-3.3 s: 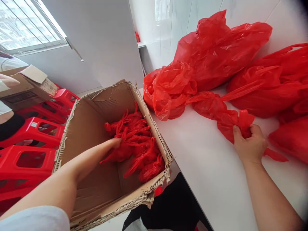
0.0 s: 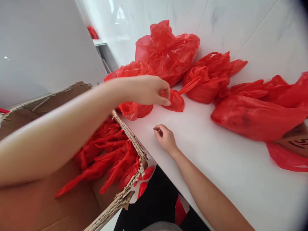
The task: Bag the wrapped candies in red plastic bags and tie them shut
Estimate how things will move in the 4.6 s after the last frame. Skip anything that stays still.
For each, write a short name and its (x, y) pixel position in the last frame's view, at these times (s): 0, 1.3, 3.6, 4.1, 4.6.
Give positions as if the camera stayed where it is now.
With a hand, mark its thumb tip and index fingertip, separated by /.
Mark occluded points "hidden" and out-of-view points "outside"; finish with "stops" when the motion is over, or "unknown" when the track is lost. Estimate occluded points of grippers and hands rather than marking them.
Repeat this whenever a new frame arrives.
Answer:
red bag stuffed with empty plastic bags: (257, 112) (257, 112) (257, 112) (257, 112) (269, 122)
right hand: (156, 131)/(153, 130) (156, 133)/(155, 133) outside/(296, 214) outside (268, 111)/(275, 102)

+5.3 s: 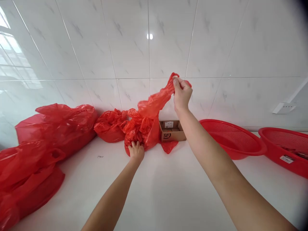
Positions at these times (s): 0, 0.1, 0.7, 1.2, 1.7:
translucent red plastic bag with handles: (155, 104) (157, 98) (177, 207) outside (161, 220)
small crumpled red plastic bag: hidden hidden (174, 177) (164, 165) (139, 141)
left hand: (144, 149)/(142, 145) (143, 147)/(141, 143) (134, 166)/(141, 161) outside/(172, 220) (151, 216)/(154, 215)
right hand: (176, 80)/(172, 78) (185, 72)/(179, 67) (170, 171)/(158, 154) (170, 170)/(164, 164) (136, 148)/(136, 141)

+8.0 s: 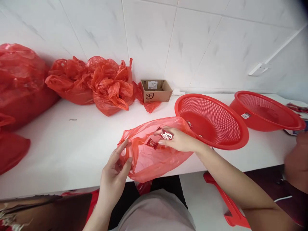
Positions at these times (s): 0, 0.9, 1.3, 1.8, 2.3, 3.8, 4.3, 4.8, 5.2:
red perforated plastic basket: (211, 121) (211, 121) (211, 121) (211, 121) (211, 121) (211, 121) (211, 121) (209, 125) (208, 110)
handful of red wrapped candies: (160, 138) (164, 142) (157, 152) stops
handful of red wrapped candies: (189, 124) (189, 124) (189, 124) hidden hidden (146, 153) (146, 153) hidden hidden
handful of red wrapped candies: (200, 135) (200, 135) (200, 135) (200, 135) hidden hidden (186, 119) (151, 152) (151, 152)
left hand: (131, 157)/(126, 141) (133, 160)/(127, 144) (135, 161)/(129, 144) (136, 162)/(130, 146) (137, 162)/(130, 146) (132, 162)/(123, 146) (134, 160)/(123, 144) unknown
right hand: (160, 142)/(154, 135) (169, 133)/(161, 132) (167, 147)/(163, 127) unknown

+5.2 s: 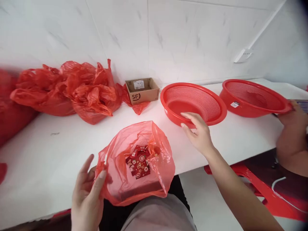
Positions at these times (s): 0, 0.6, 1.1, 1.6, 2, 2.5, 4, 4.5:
translucent red plastic bag with handles: (137, 164) (142, 168) (106, 164) (95, 174) (134, 186) (126, 196) (125, 155) (120, 164)
handful of red wrapped candies: (140, 166) (141, 166) hidden hidden hidden (105, 191) hidden hidden
left hand: (105, 167)/(92, 156) (99, 180)/(99, 183) (2, 132)/(18, 138) (22, 131)/(32, 105) (117, 142)/(119, 114) (84, 136)/(87, 110) (108, 137)/(120, 134) (92, 167)/(105, 161)
right hand: (183, 127)/(178, 119) (171, 155)/(172, 160) (175, 102)/(176, 100) (164, 108)/(171, 101) (122, 173)/(116, 141) (183, 213)/(160, 172) (120, 124)/(112, 118) (141, 119)/(143, 126)

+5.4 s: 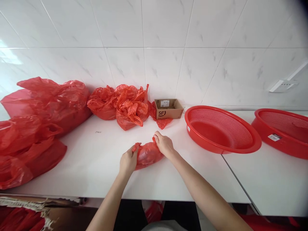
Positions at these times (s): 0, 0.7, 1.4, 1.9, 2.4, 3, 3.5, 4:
translucent red plastic bag with handles: (148, 155) (148, 148) (150, 152) (150, 151) (147, 150) (143, 148) (139, 156) (92, 134)
left hand: (136, 148)/(140, 145) (139, 142)/(138, 139) (136, 149)/(141, 141) (140, 146)/(143, 145) (134, 142)/(138, 145) (122, 140)/(123, 138) (135, 144)/(132, 142) (92, 119)/(93, 118)
right hand: (156, 136)/(155, 138) (155, 133)/(155, 135) (159, 135)/(158, 137) (162, 134)/(161, 136) (164, 135)/(165, 136) (164, 134)/(163, 135) (168, 131)/(166, 131) (165, 133)/(164, 133)

